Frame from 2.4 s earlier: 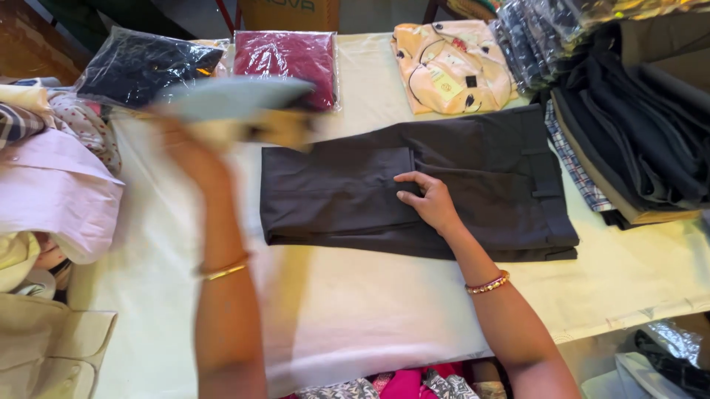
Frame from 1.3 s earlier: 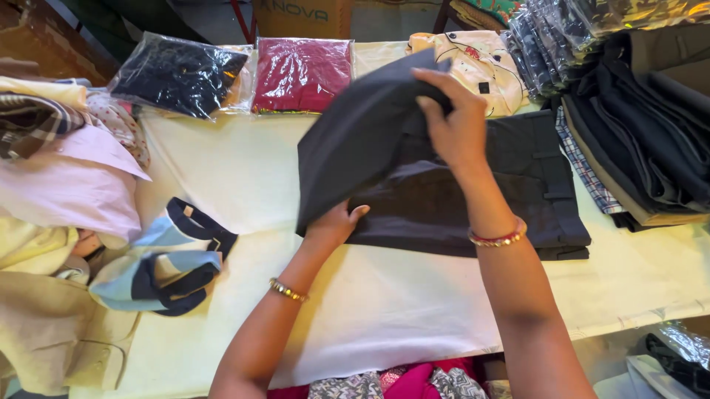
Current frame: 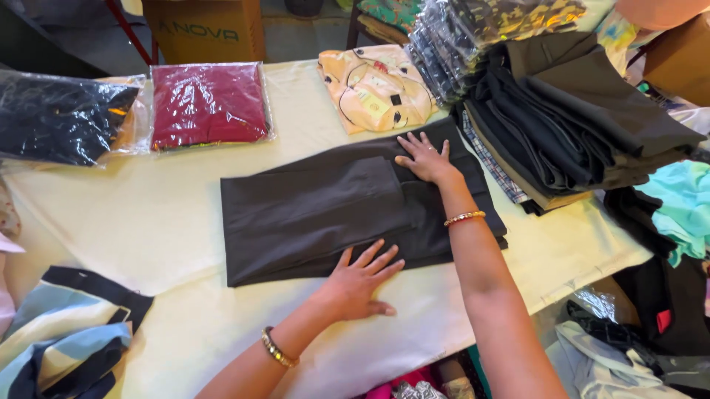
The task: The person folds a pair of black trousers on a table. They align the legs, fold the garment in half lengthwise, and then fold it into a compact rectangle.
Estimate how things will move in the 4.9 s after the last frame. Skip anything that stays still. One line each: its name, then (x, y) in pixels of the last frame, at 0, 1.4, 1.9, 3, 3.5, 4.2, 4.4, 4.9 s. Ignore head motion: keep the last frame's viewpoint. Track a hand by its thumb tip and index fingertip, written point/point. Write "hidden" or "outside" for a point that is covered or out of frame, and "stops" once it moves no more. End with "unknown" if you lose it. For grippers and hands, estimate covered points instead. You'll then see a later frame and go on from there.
black trousers: (366, 211) (376, 210) (372, 209) (363, 208) (372, 211) (366, 210) (371, 212) (383, 209)
left hand: (392, 316)/(400, 262) (371, 266)/(381, 255) (377, 276)/(380, 271) (381, 282)/(378, 276) (271, 212)/(269, 207) (255, 206)/(241, 186) (232, 206)/(223, 192) (278, 217)/(255, 190)
right hand: (397, 161)/(401, 138) (521, 227)/(514, 213) (510, 258)/(497, 236) (442, 168)/(447, 145) (400, 186)/(404, 174) (396, 200)/(407, 169) (399, 194)/(404, 165) (442, 176)/(452, 155)

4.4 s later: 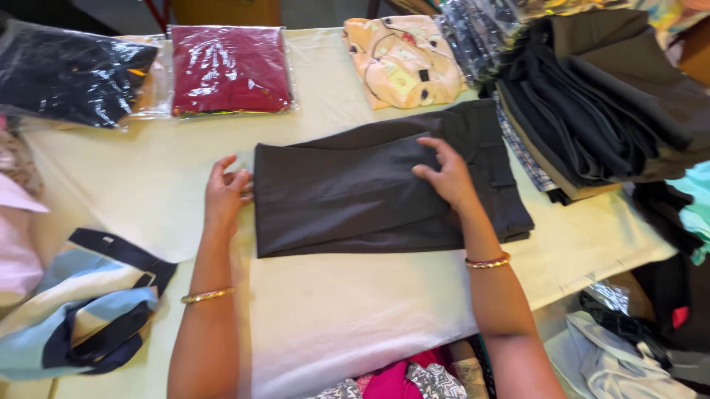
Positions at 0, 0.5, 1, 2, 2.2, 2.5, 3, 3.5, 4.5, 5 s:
black trousers: (386, 186) (400, 183) (403, 179) (342, 191) (342, 195) (333, 200) (341, 199) (343, 201) (346, 196) (340, 204)
left hand: (242, 172)/(233, 156) (290, 186)/(267, 157) (296, 192)/(287, 148) (296, 207)/(286, 172) (305, 205)/(296, 169) (249, 201)/(226, 166) (253, 172)/(254, 154) (235, 182)/(218, 176) (309, 199)/(307, 171) (430, 201)/(441, 167)
right hand: (415, 170)/(422, 140) (459, 155)/(472, 133) (454, 159)/(466, 145) (421, 190)/(417, 154) (367, 203)/(366, 164) (359, 216)/(359, 178) (360, 215)/(362, 177) (360, 215)/(363, 177) (457, 153)/(460, 142) (448, 140)/(447, 120)

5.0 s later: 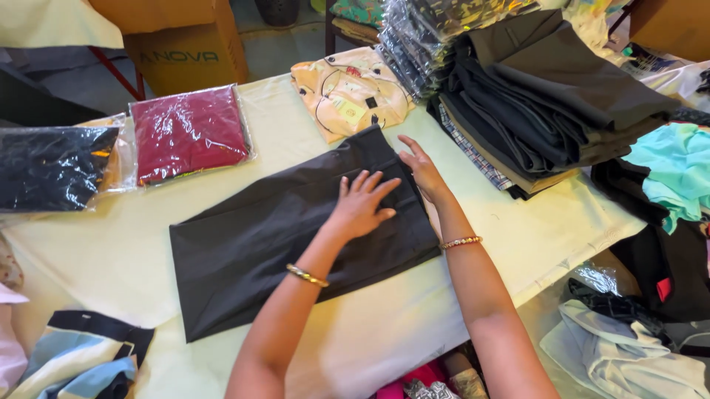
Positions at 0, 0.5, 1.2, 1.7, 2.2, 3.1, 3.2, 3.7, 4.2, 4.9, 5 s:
black trousers: (308, 233) (301, 231) (301, 237) (303, 232) (288, 242) (287, 248) (288, 248) (283, 250) (286, 248) (281, 249) (281, 251)
left hand: (393, 214)/(397, 180) (407, 207)/(413, 197) (381, 183)/(381, 178) (415, 211)/(419, 194) (371, 140)/(365, 127) (374, 145)/(376, 141) (376, 145)/(379, 137) (373, 146)/(367, 133) (371, 146)/(365, 131) (369, 138)/(369, 131) (376, 143)/(369, 127)
right hand: (402, 152)/(399, 134) (395, 163)/(386, 135) (385, 159)/(387, 134) (388, 147)/(384, 134) (385, 156)/(381, 135) (390, 162)/(382, 136) (390, 156)/(385, 133) (394, 149)/(386, 138) (379, 158)/(384, 146) (390, 157)/(387, 138) (394, 162)/(382, 142)

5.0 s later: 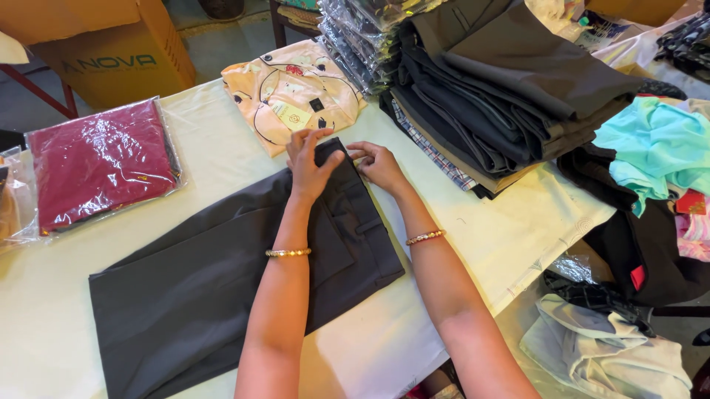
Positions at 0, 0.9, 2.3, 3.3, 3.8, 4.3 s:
black trousers: (250, 277) (254, 277) (244, 262) (273, 246) (268, 251) (282, 240)
left hand: (339, 151)/(330, 133) (348, 157)/(341, 151) (358, 159)/(349, 133) (266, 244)/(251, 204) (155, 278)/(116, 253) (159, 293)/(143, 281)
right hand: (362, 166)/(348, 145) (352, 147)/(348, 142) (378, 246)/(367, 204) (327, 184)/(336, 150) (336, 171)/(339, 154) (261, 268)/(253, 226)

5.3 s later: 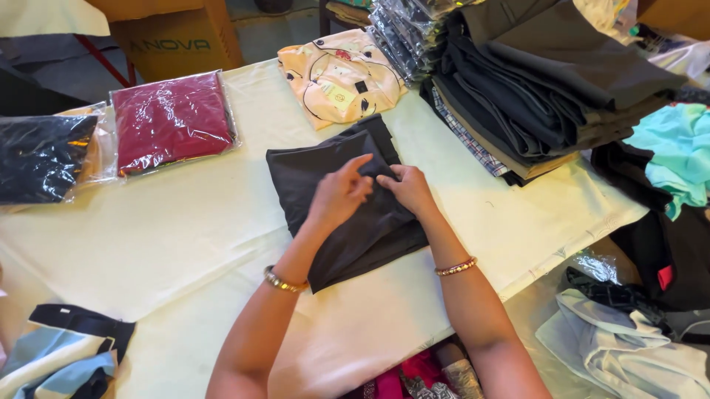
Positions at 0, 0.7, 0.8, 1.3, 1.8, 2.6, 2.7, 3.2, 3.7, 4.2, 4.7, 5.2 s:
black trousers: (349, 211) (354, 208) (353, 208) (353, 213) (353, 206) (335, 228) (332, 235) (306, 213) (302, 220) (308, 225) (310, 214) (306, 221)
left hand: (373, 184)/(368, 154) (358, 196)/(356, 171) (360, 189)/(365, 166) (356, 155)/(354, 133) (333, 172)/(311, 162) (290, 213)/(287, 207) (284, 226)/(284, 221) (258, 234)/(244, 214) (311, 260)/(304, 224) (263, 189)/(248, 166) (256, 166)/(245, 160) (305, 195)/(294, 168)
right hand: (379, 178)/(381, 175) (351, 217)/(353, 177) (359, 213)/(366, 170) (379, 211)/(393, 168) (382, 214)/(394, 167) (386, 230)/(410, 197) (384, 231)/(405, 195) (346, 171)/(343, 136) (319, 252)/(312, 213) (332, 177)/(329, 156) (336, 161)/(345, 153) (310, 204)/(308, 169)

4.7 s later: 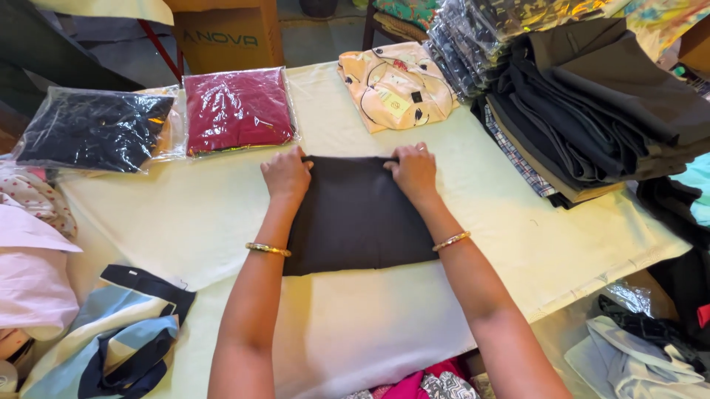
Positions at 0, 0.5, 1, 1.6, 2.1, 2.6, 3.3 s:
black trousers: (355, 215) (352, 221) (353, 224) (353, 219) (353, 217) (354, 218) (625, 60)
left hand: (310, 162)/(299, 156) (354, 196)/(346, 169) (336, 198)/(319, 169) (304, 226)/(288, 193) (304, 219)/(275, 181) (307, 224)/(301, 179) (559, 3)/outside
right hand: (386, 166)/(396, 159) (357, 205)/(358, 171) (372, 197)/(380, 166) (400, 209)/(411, 173) (399, 210)/(410, 167) (397, 225)/(396, 174) (656, 120)/outside

